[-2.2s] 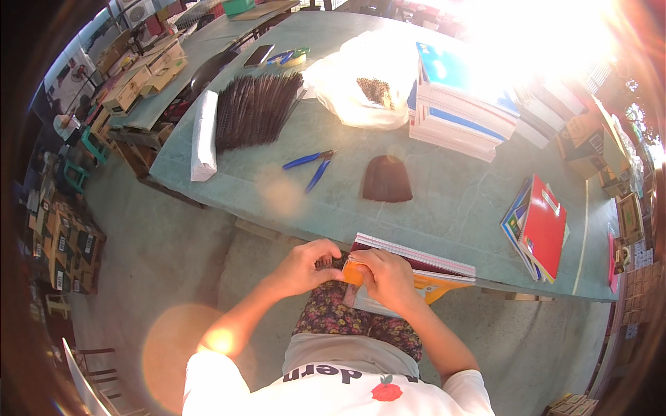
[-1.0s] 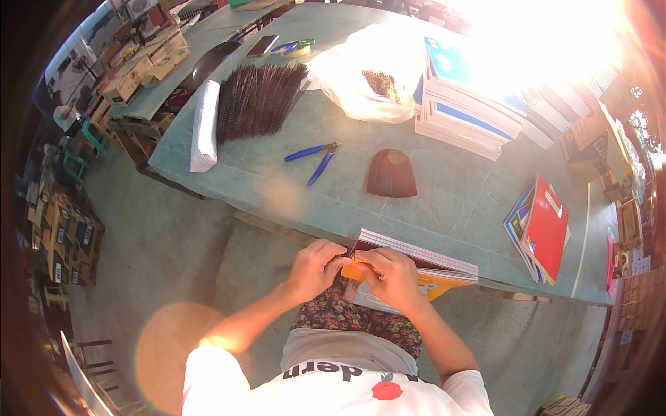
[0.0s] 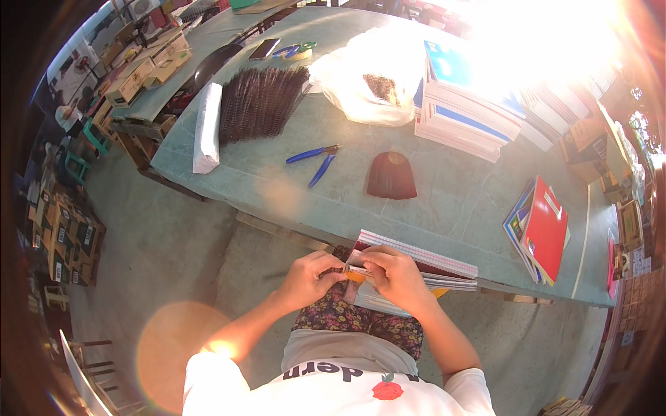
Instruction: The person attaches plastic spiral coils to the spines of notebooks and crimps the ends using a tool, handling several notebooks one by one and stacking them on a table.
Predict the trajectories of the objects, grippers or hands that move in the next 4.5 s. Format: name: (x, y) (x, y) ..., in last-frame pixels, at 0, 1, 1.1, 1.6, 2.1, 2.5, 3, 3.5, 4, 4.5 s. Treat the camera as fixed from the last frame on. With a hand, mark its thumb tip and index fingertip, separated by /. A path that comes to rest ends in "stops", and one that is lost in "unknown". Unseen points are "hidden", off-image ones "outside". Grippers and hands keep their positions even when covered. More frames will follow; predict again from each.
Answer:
orange notebook: (421, 284) (420, 286) (419, 285) (417, 283) (414, 283) (416, 283) (418, 284) (418, 280) (396, 276) (403, 273)
black spiral coil: (291, 271) (291, 278) (288, 281) (300, 258) (298, 258) (301, 250) (305, 250) (308, 250) (295, 252) (307, 235)
dark brown rounded pad: (391, 177) (391, 177) (391, 177) (391, 177) (391, 177) (391, 177) (391, 177) (391, 177) (345, 285) (356, 282)
left hand: (343, 279)/(338, 266) (344, 274)/(340, 269) (345, 268)/(339, 257) (343, 258)/(342, 253) (343, 259)/(340, 248) (339, 255)/(336, 251) (337, 260)/(335, 248) (381, 173)/(371, 153) (330, 285)/(349, 271) (346, 275)/(360, 262)
right hand: (368, 266)/(363, 260) (354, 276)/(355, 266) (354, 271)/(358, 263) (357, 263)/(359, 254) (357, 261)/(357, 253) (358, 262)/(360, 256) (361, 262)/(361, 254) (358, 259)/(364, 254) (390, 277)/(398, 269) (407, 277)/(408, 271)

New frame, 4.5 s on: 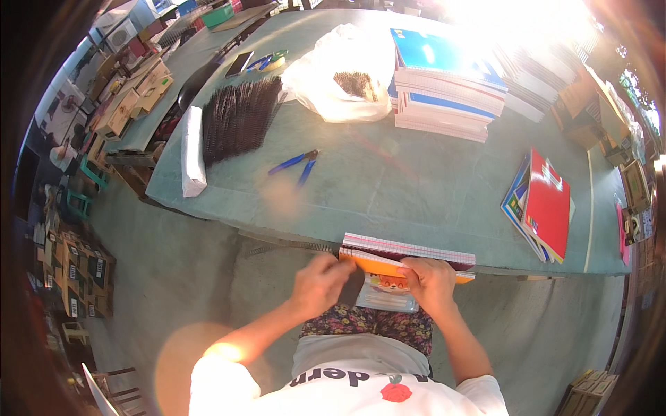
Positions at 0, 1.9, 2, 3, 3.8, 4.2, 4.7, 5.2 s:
orange notebook: (399, 271) (411, 280) (411, 280) (405, 274) (393, 272) (395, 272) (403, 274) (404, 275)
black spiral coil: (297, 245) (294, 257) (294, 258) (309, 251) (293, 252) (310, 250) (321, 249) (325, 246)
dark brown rounded pad: (351, 286) (352, 190) (352, 190) (347, 200) (351, 292) (346, 259) (355, 254) (367, 261)
blue-handled cutting pliers: (300, 163) (319, 266) (319, 267) (269, 199) stops
left hand: (340, 280)/(351, 266) (307, 284)/(304, 262) (307, 285)/(304, 262) (332, 193)/(317, 170) (338, 276)/(349, 266) (339, 263)/(349, 251) (350, 257)/(361, 246) (356, 255)/(359, 243)
right hand: (404, 275)/(403, 268) (348, 266)/(354, 257) (347, 267)/(353, 257) (381, 267)/(384, 259) (387, 269)/(389, 264) (388, 270)/(391, 265) (406, 272)/(409, 266) (408, 275)/(412, 271)

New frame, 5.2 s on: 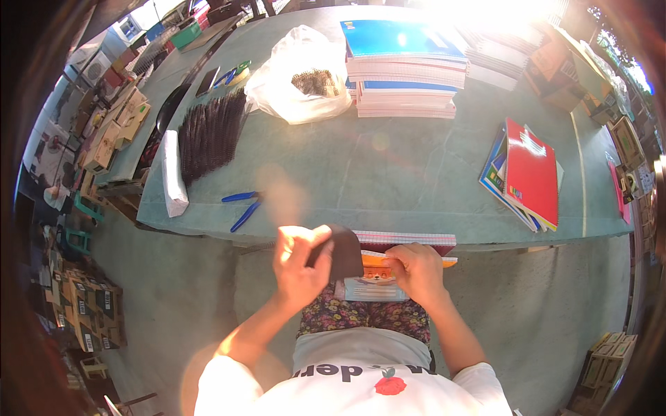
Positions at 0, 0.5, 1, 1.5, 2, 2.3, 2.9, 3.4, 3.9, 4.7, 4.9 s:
black spiral coil: (291, 244) (301, 247) (316, 244) (326, 251) (333, 247) (327, 247) (328, 248) (337, 244) (346, 248) (349, 253) (355, 257)
dark brown rounded pad: (339, 254) (356, 282) (367, 279) (376, 283) (366, 261) (337, 208) (361, 284) (374, 273) (385, 257) (385, 269) (389, 292)
left hand: (324, 249)/(324, 236) (344, 267)/(352, 254) (356, 268)/(363, 257) (364, 274)/(371, 261) (362, 264)/(366, 252) (325, 198)/(320, 186) (352, 265)/(362, 254) (368, 264)/(377, 254) (378, 248)/(388, 234) (381, 272)/(390, 261) (385, 285)/(394, 275)
right hand: (385, 262)/(389, 258) (386, 261)/(388, 255) (424, 268)/(428, 259) (420, 267)/(419, 258) (420, 271)/(420, 261) (417, 267)/(415, 259) (397, 261)/(392, 255) (415, 257)/(414, 255) (416, 259)/(416, 254) (416, 268)/(415, 261) (417, 268)/(416, 261)

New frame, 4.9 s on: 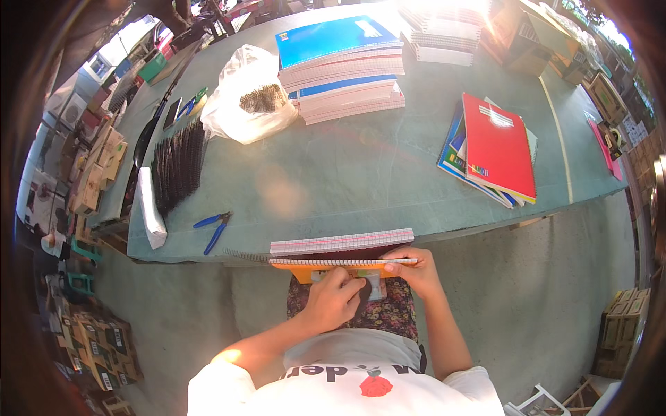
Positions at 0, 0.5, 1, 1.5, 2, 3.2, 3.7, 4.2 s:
black spiral coil: (317, 261) (327, 254) (334, 280) (342, 265) hidden (333, 260) (332, 264) (328, 259)
dark brown rounded pad: (360, 292) (371, 280) (388, 276) (335, 196) (341, 203) stops
left hand: (352, 286)/(357, 275) (366, 281)/(377, 269) (378, 268)/(392, 254) (317, 189)/(314, 176) (345, 263)/(346, 258) (371, 269)/(367, 256) (377, 269)/(378, 253) (396, 263)/(397, 256)
right hand: (384, 265)/(383, 258) (393, 260)/(389, 254) (413, 247)/(388, 257) (386, 269)/(378, 258) (370, 260)/(369, 250) (390, 262)/(386, 253) (397, 264)/(396, 255) (391, 259)/(388, 254)

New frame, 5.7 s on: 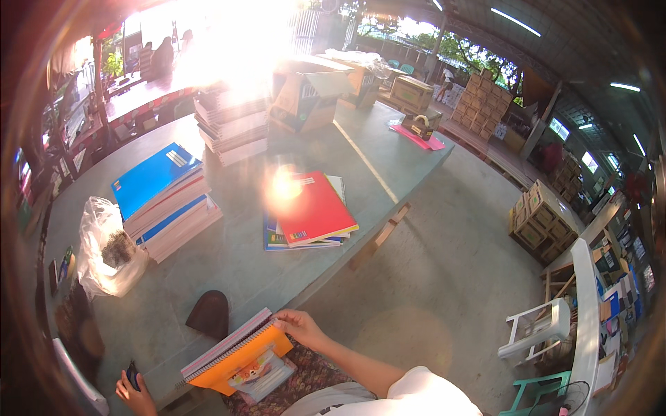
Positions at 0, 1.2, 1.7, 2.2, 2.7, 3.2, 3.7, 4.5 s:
orange notebook: (241, 362) (188, 391) (190, 395) (193, 393) (202, 390) (204, 386) (198, 370) (330, 197)
black spiral coil: (227, 353) (232, 357) (232, 359) (234, 357) (238, 356) (246, 362) (227, 351) hidden
blue-handled cutting pliers: (133, 378) (193, 408) (191, 408) (190, 409) (202, 415) (164, 387) (99, 300) (149, 354)
left hand: (133, 378)/(119, 371) (212, 414)/(209, 407) (205, 412)/(201, 408) (203, 414)/(198, 409) (209, 404)/(228, 405) (189, 385)/(191, 388) (111, 285)/(112, 286) (148, 342)/(138, 339)
right hand: (274, 325)/(268, 323) (196, 383)/(184, 383) (197, 386)/(188, 391) (199, 387)/(190, 385) (200, 385)/(201, 379) (210, 395)/(205, 390) (228, 356)/(222, 350) (299, 206)/(301, 200)

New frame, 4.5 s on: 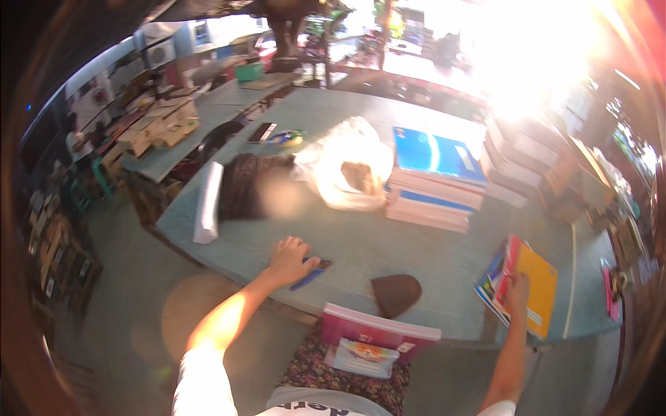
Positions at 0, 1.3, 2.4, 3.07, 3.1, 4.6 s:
orange notebook: (535, 289) (514, 286) stops
maroon notebook: (377, 337) (332, 346) (357, 338) stops
black spiral coil: hidden (199, 329) (266, 310) (272, 329) stops
left hand: (308, 258)/(301, 248) (197, 234)/(203, 226) (302, 325)/(300, 315) (309, 336)/(315, 318) (309, 337)/(315, 318) (311, 322)/(307, 325)
right hand: (508, 275)/(512, 272) (341, 320)/(343, 304) (344, 346)/(331, 327) (345, 345)/(337, 331) (345, 345)/(337, 330) (328, 329)/(323, 320)

